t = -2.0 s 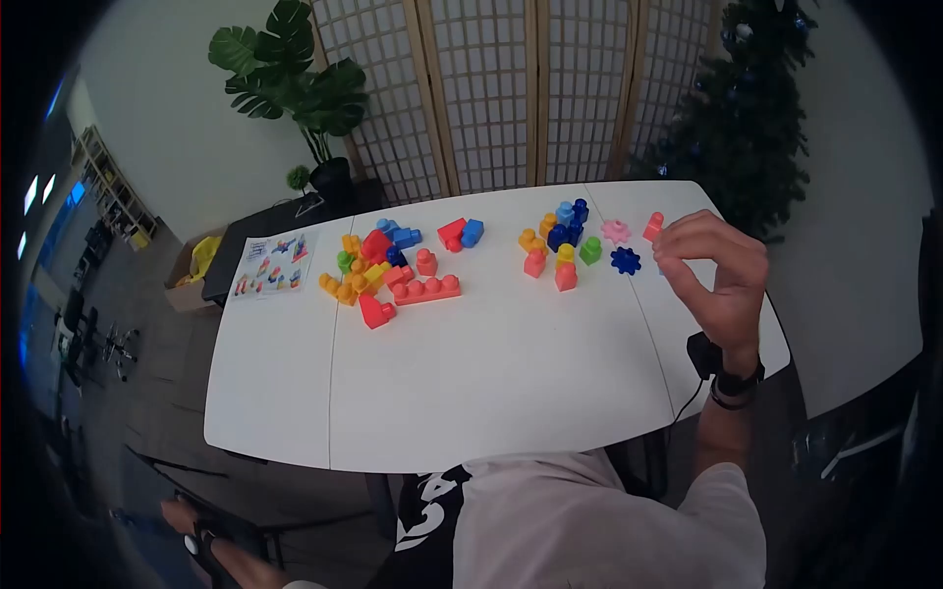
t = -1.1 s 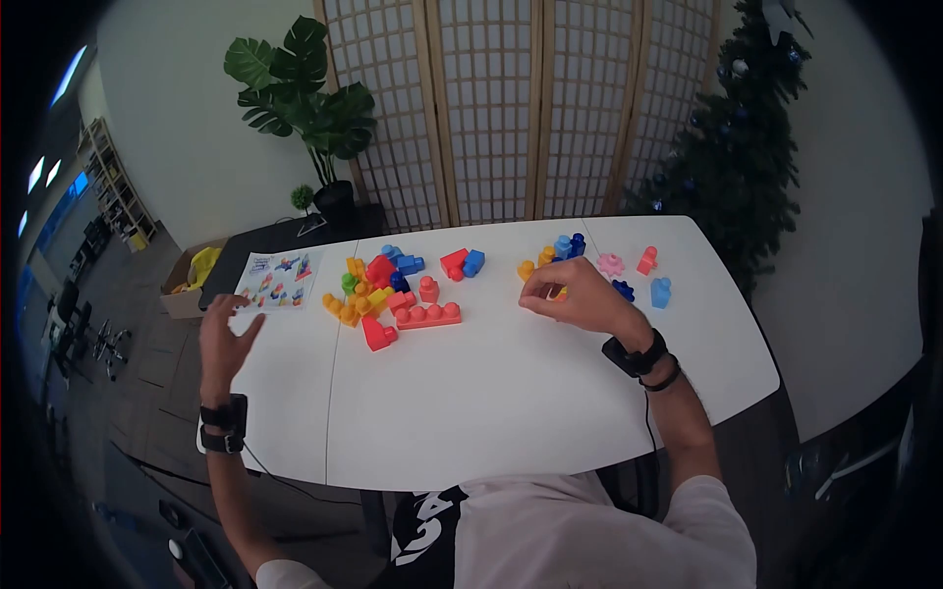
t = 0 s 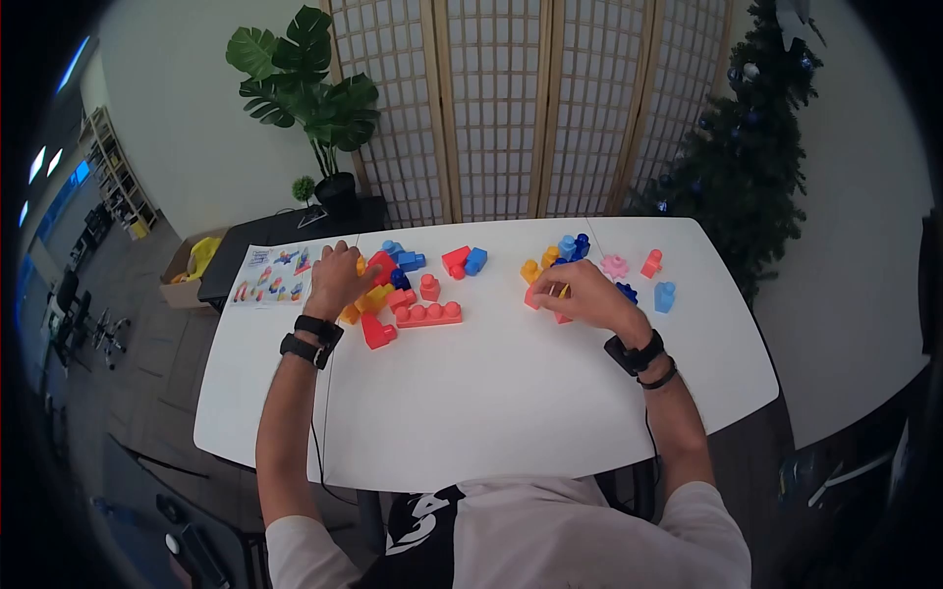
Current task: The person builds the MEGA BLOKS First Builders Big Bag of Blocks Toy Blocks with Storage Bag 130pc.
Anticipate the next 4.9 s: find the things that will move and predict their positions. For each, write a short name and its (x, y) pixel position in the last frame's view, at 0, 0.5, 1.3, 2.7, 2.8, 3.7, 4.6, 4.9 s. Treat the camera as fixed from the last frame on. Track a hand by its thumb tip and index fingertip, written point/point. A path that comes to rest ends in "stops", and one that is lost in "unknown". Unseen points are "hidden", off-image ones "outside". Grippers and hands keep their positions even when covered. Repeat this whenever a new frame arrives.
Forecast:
red two-stud block: (382, 265) (387, 266) (409, 253) (494, 340) stops
red sloped block: (379, 333) (379, 333) (379, 333) (373, 343) (373, 344) (436, 347) (460, 344) (461, 342)
left hand: (378, 269)/(359, 256) (384, 256)/(370, 248) (415, 253)/(411, 232) (380, 353)/(373, 327) (378, 354)/(372, 329) (449, 361)/(441, 333) (473, 360)/(455, 333) (478, 362)/(467, 335)
right hand: (540, 294)/(542, 294) (542, 296)/(545, 295) (523, 298)/(525, 286) (508, 346)/(500, 321) (509, 347)/(500, 321) (509, 347)/(504, 330) (504, 354)/(501, 335) (503, 356)/(501, 336)

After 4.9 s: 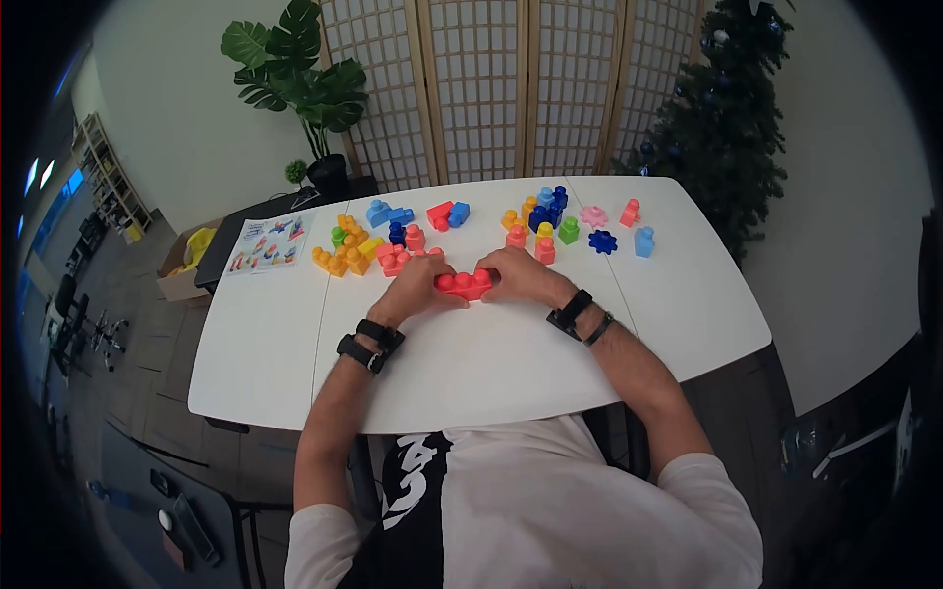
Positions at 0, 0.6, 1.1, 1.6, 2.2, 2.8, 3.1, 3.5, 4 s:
red sloped block: (439, 215) (429, 215) (426, 214) (446, 192) (506, 280) (500, 284) stops
right hand: (486, 295)/(483, 277) (440, 225)/(428, 219) (427, 214)/(428, 208) (443, 199)/(438, 180) (503, 292)/(499, 272) (493, 299)/(486, 278) stops

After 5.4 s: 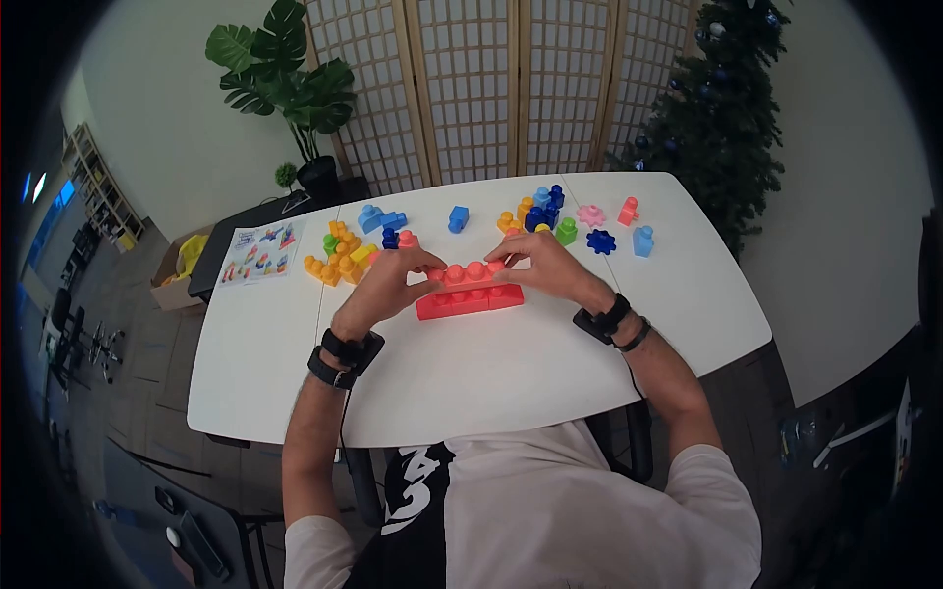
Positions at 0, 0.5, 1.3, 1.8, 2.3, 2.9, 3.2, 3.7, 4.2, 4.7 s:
red sloped block: (507, 296) (507, 296) (507, 302) (497, 302) (491, 300) (489, 298) (490, 300) stops
long pink four-stud block: (466, 277) (467, 286) (468, 289) (468, 289) (468, 288) (465, 288) (466, 290) stops
long orange four-stud block: (339, 261) (339, 261) (339, 261) (339, 261) (339, 261) (339, 261) (339, 261) (339, 261) (349, 245) (322, 251)
left hand: (439, 282)/(442, 265) (439, 291)/(444, 275) (443, 303)/(444, 285) (447, 306)/(448, 285) (448, 306)/(447, 285) (451, 308)/(448, 285) (452, 309)/(449, 287) (452, 312)/(451, 288) (350, 247)/(346, 236) (306, 260)/(299, 253)
right hand: (498, 271)/(489, 255) (499, 283)/(493, 269) (498, 283)/(491, 271) (493, 293)/(487, 277) (490, 298)/(483, 279) (488, 303)/(474, 276) (489, 306)/(475, 280) (489, 309)/(476, 282) stops

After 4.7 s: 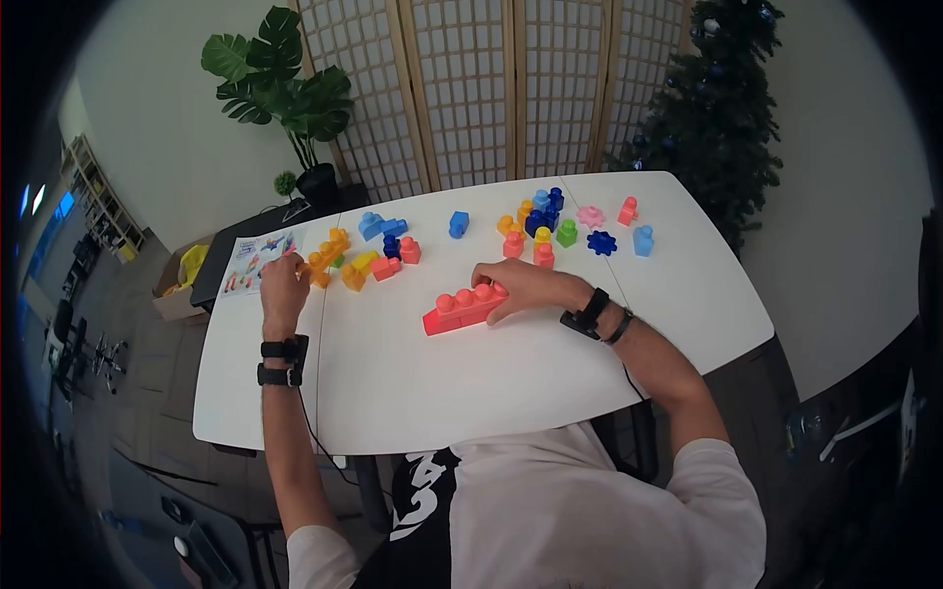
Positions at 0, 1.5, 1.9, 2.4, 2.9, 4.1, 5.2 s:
red sloped block: (495, 309) (515, 310) stops
long orange four-stud block: (323, 259) (464, 272) stops
left hand: (307, 268)/(300, 261) (441, 334)/(430, 308) (434, 331)/(429, 312) (431, 324)/(428, 304) (430, 331)/(429, 307) (436, 286)/(433, 268) (325, 225)/(324, 220)
right hand: (494, 313)/(484, 287) (513, 269)/(505, 253) (523, 316)/(518, 296) (516, 311)/(516, 291) (523, 309)/(517, 292) (496, 275)/(498, 263) (497, 275)/(498, 262)

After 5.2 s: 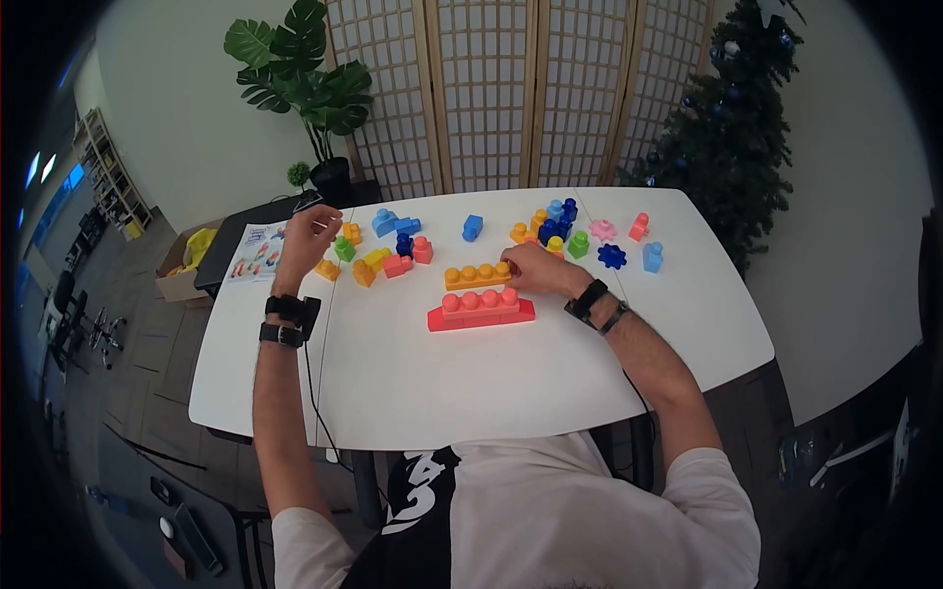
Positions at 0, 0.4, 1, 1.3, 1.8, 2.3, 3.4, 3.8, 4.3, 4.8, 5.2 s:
pink single-stud block: (396, 265) (396, 265) (396, 265) (396, 265) (396, 265) (400, 264) (449, 268) stops
pink single-stud block: (531, 251) (531, 251) (531, 251) (531, 251) (531, 251) (530, 252) (466, 269) stops
pink single-stud block: (421, 250) (421, 250) (421, 250) (421, 250) (421, 250) (421, 250) (421, 250) (421, 250) (421, 250) (446, 221) (478, 265)
left hand: (340, 219)/(340, 213) (353, 242)/(345, 237) (360, 244)/(353, 237) (366, 242)/(359, 236) (394, 240)/(389, 231) (400, 268)/(398, 248) (444, 274)/(443, 258) (446, 280)/(445, 258) (399, 235)/(404, 223) (436, 219)/(434, 209) (474, 259)/(473, 249)
right hand: (507, 281)/(510, 268) (507, 281)/(509, 266) (595, 208)/(589, 192) (609, 223)/(605, 212) (531, 242)/(527, 228) (532, 242)/(530, 231) (468, 259)/(468, 252) (467, 261)/(466, 249) (558, 254)/(552, 243) (559, 262)/(556, 250) (556, 261)/(559, 253)

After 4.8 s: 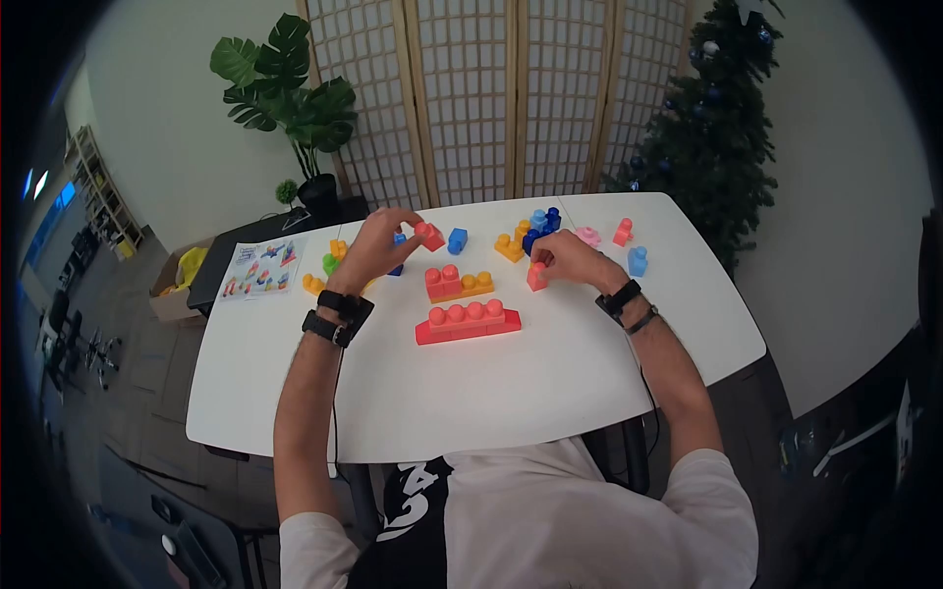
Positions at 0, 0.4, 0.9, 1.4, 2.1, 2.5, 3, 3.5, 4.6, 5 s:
red two-stud block: (469, 333) (469, 333) (469, 333) (469, 333) (469, 333) (464, 307) stops
red sloped block: (430, 336) (430, 336) (430, 336) (430, 336) (430, 336) (432, 308) stops
red sloped block: (507, 324) (507, 324) (507, 324) (507, 324) (507, 324) (494, 296) (495, 297) (501, 300) stops
long pink four-stud block: (467, 315) (467, 315) (467, 315) (467, 315) (467, 315) (462, 292) stops
pink single-stud block: (429, 236) (463, 278) (463, 275) stops
pink single-stud block: (536, 277) (536, 276) (481, 273) stops
small orange block: (337, 247) (337, 247) (337, 247) (337, 247) (337, 247) (337, 247) (337, 247) (337, 247) (342, 252) (340, 215)
left hand: (420, 233)/(418, 224) (459, 272)/(458, 262) (462, 275)/(462, 262) (460, 283)/(460, 262) (440, 266)/(430, 226) (446, 319)/(441, 275) (447, 314)/(443, 279) (394, 280)/(392, 242) (341, 262)/(338, 242) (349, 229)/(338, 205)
right hand: (543, 271)/(540, 260) (541, 270)/(544, 262) (481, 267)/(483, 259) (480, 274)/(475, 261) (484, 282)/(480, 247) (486, 306)/(478, 269) (486, 306)/(479, 269) (515, 246)/(507, 232) (517, 258)/(518, 255) (516, 260)/(512, 252)

